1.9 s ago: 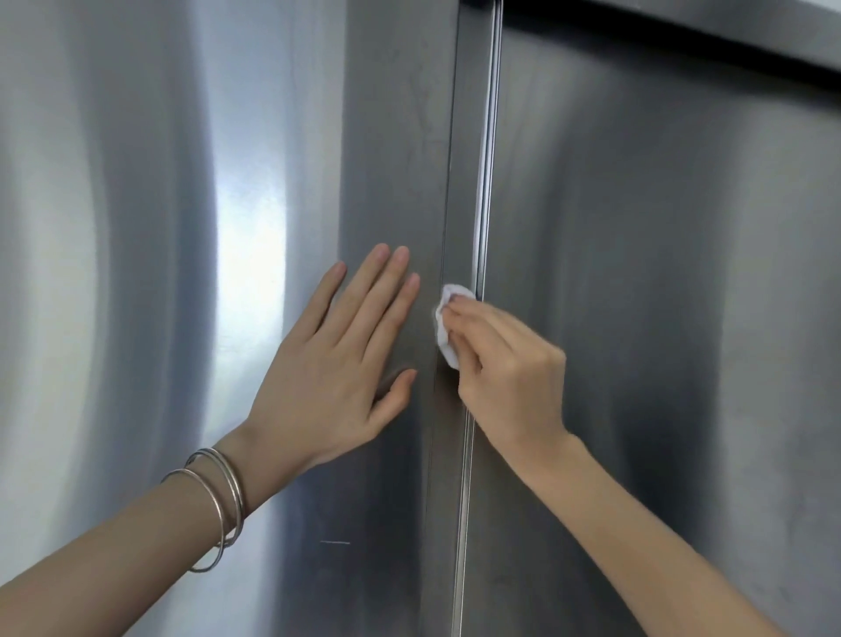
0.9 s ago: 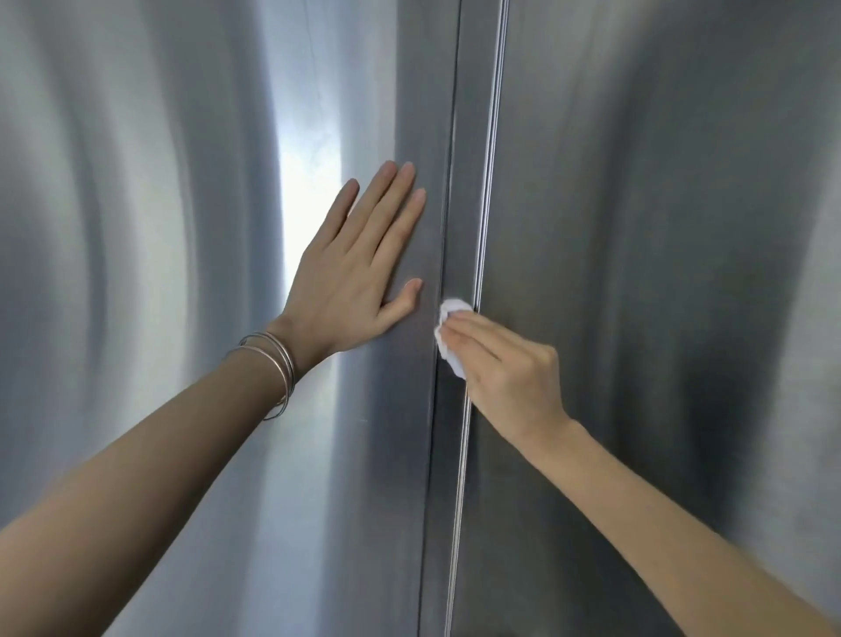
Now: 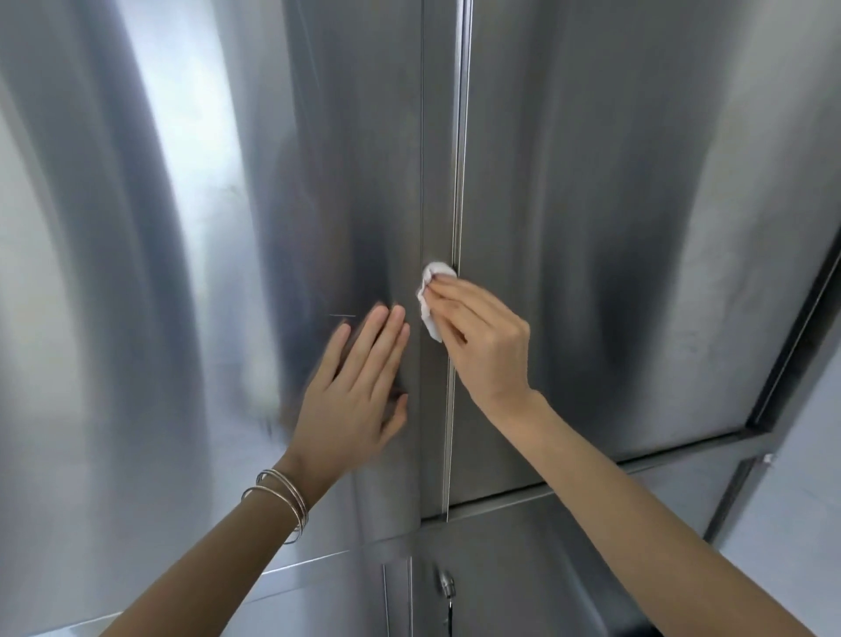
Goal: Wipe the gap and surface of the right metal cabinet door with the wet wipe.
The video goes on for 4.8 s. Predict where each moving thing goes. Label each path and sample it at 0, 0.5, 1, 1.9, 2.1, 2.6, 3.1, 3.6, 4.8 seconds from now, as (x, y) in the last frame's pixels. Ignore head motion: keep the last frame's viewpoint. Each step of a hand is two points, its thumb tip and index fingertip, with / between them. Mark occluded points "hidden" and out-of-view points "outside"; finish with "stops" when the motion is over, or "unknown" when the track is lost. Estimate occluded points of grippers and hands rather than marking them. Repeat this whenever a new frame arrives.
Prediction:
white wet wipe: (432, 298) (433, 336) (435, 347) (432, 501) (433, 480) (432, 495) (442, 513) (701, 444) (836, 326)
stainless steel sliding cabinet door: (631, 217) (631, 217) (631, 217) (631, 217) (631, 217) (631, 217) (631, 217) (631, 217) (714, 198)
left hand: (398, 380)/(400, 316) (396, 378)/(399, 313) (397, 378)/(398, 313) (393, 387)/(399, 324) (396, 397)/(403, 336) (396, 476)/(408, 424) (392, 479)/(406, 422) (589, 419)/(609, 367) (743, 329)/(785, 273)
right hand: (435, 294)/(430, 290) (435, 330)/(431, 327) (436, 351)/(431, 344) (429, 510)/(426, 507) (429, 477)/(427, 480) (428, 494)/(427, 498) (447, 521)/(441, 520) (709, 454)/(705, 443) (840, 334)/(840, 321)

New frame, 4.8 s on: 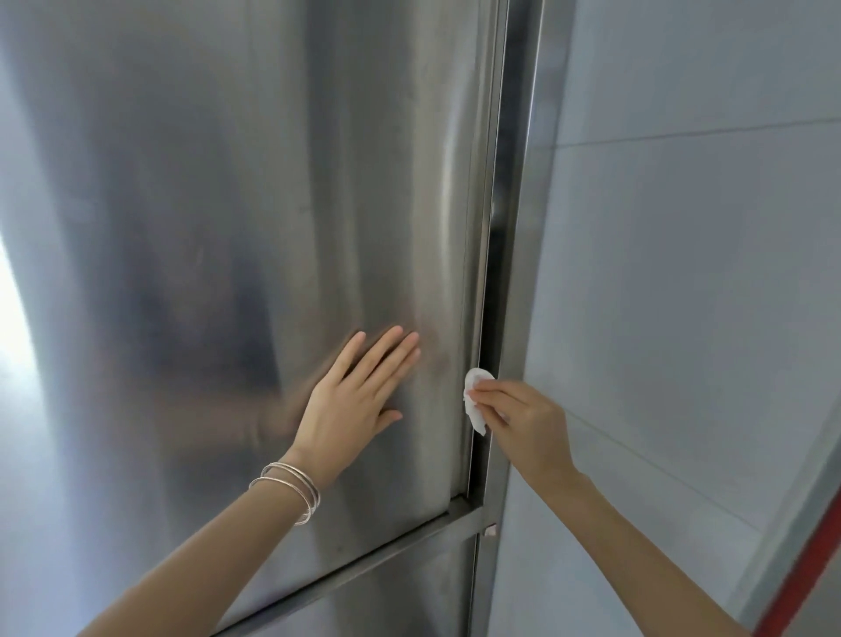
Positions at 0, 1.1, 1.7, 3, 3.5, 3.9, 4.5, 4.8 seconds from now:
white wet wipe: (476, 398) (351, 339) (310, 240) outside outside outside outside (302, 195)
stainless steel sliding cabinet door: (250, 263) outside outside stops
left hand: (394, 408)/(411, 341) (270, 411)/(281, 341) (254, 247)/(248, 159) (226, 139)/(220, 50) (224, 140)/(221, 53) (225, 138)/(222, 54) (223, 135)/(217, 49) (235, 149)/(219, 52)
right hand: (483, 406)/(475, 393) (361, 334)/(350, 317) (319, 248)/(304, 219) outside outside outside outside (311, 178)/(294, 180)

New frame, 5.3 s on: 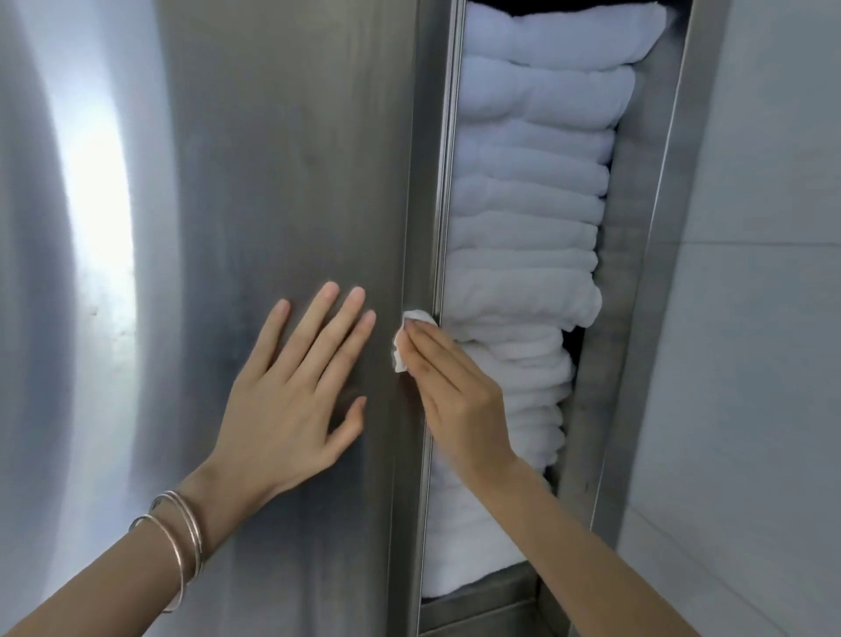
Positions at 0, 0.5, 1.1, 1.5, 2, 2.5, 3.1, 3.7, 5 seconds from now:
white wet wipe: (407, 338) (407, 389) (403, 496) (399, 604) (395, 635) outside outside outside outside
stainless steel sliding cabinet door: (210, 289) (210, 289) (210, 289) (210, 289) (210, 289) (210, 289) (210, 289) (288, 428) (330, 401)
left hand: (356, 378)/(362, 300) (356, 380)/(359, 303) (338, 508)/(356, 428) (349, 526)/(354, 445) (347, 530)/(355, 453) (335, 611)/(362, 543) (340, 612)/(366, 547) (408, 595)/(432, 531) (509, 574)/(533, 509)
right hand: (419, 357)/(406, 331) (412, 402)/(402, 380) (404, 508)/(397, 491) (398, 631)/(389, 610) outside/(389, 636) outside outside outside outside

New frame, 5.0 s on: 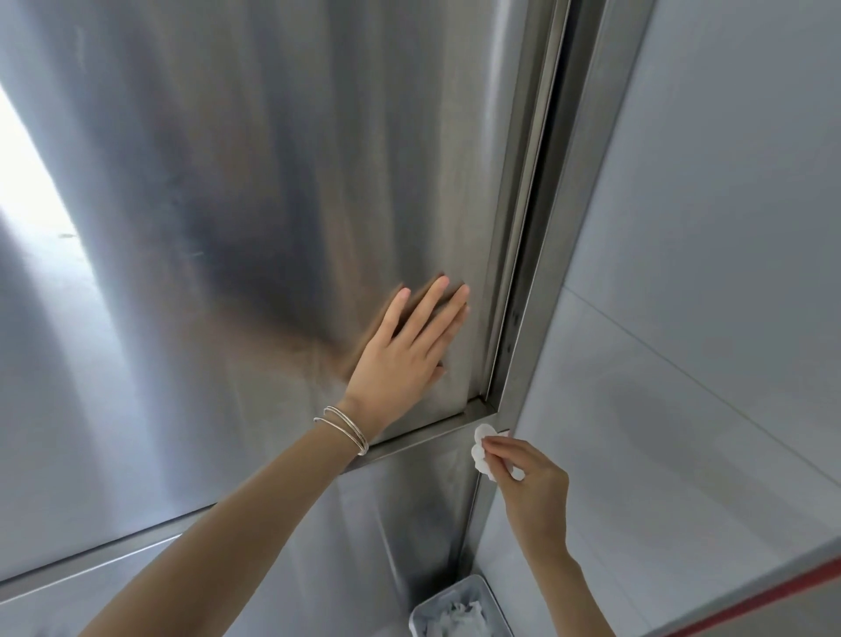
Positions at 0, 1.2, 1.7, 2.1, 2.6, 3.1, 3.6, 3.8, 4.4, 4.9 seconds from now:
white wet wipe: (485, 450) outside outside outside outside hidden hidden outside outside outside
stainless steel sliding cabinet door: (256, 217) (258, 245) (258, 245) (258, 245) (258, 245) hidden hidden hidden hidden hidden
left hand: (444, 358)/(464, 296) outside unknown
right hand: (487, 457)/(484, 443) outside outside outside outside unknown

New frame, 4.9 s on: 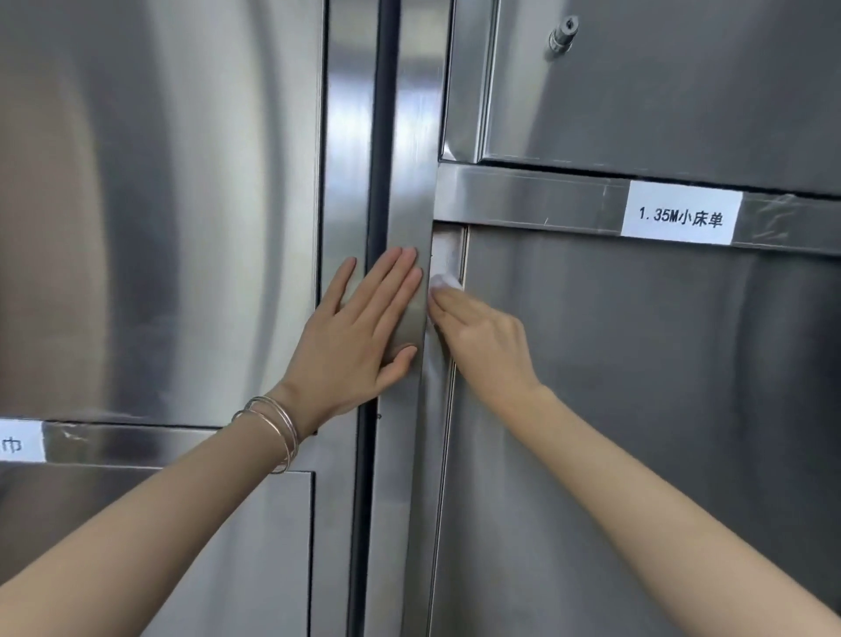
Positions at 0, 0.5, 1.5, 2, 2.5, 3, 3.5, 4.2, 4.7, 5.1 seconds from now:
white wet wipe: (444, 286) (444, 272) (428, 459) (425, 484) (426, 494) (428, 510) (422, 559) (415, 617) (412, 628) outside
left hand: (411, 333)/(409, 261) (412, 332)/(411, 260) (410, 334)/(411, 261) (416, 364)/(428, 308) (424, 421)/(412, 401) (418, 490)/(397, 473) (414, 512)/(400, 499) (412, 509)/(396, 500) (415, 566)/(397, 551) (415, 561)/(398, 541)
right hand: (442, 314)/(436, 295) (444, 286)/(431, 276) (431, 480)/(424, 482) (427, 511)/(419, 512) (425, 517)/(418, 517) (423, 523)/(417, 528) (421, 582)/(414, 585) outside outside outside

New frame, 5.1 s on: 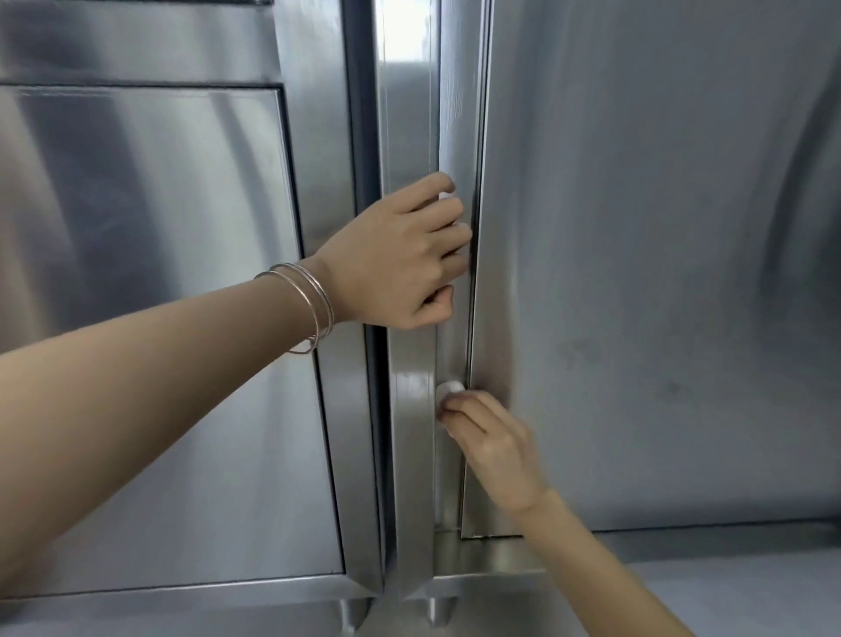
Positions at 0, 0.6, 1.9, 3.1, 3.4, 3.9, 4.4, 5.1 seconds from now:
white wet wipe: (448, 394) (444, 507) (446, 541) outside outside outside outside outside
left hand: (449, 264)/(423, 252) (447, 261)/(426, 252) (440, 259)/(418, 258) outside outside outside outside outside
right hand: (450, 412)/(443, 418) (450, 559)/(448, 546) (454, 582)/(456, 574) outside outside outside outside outside

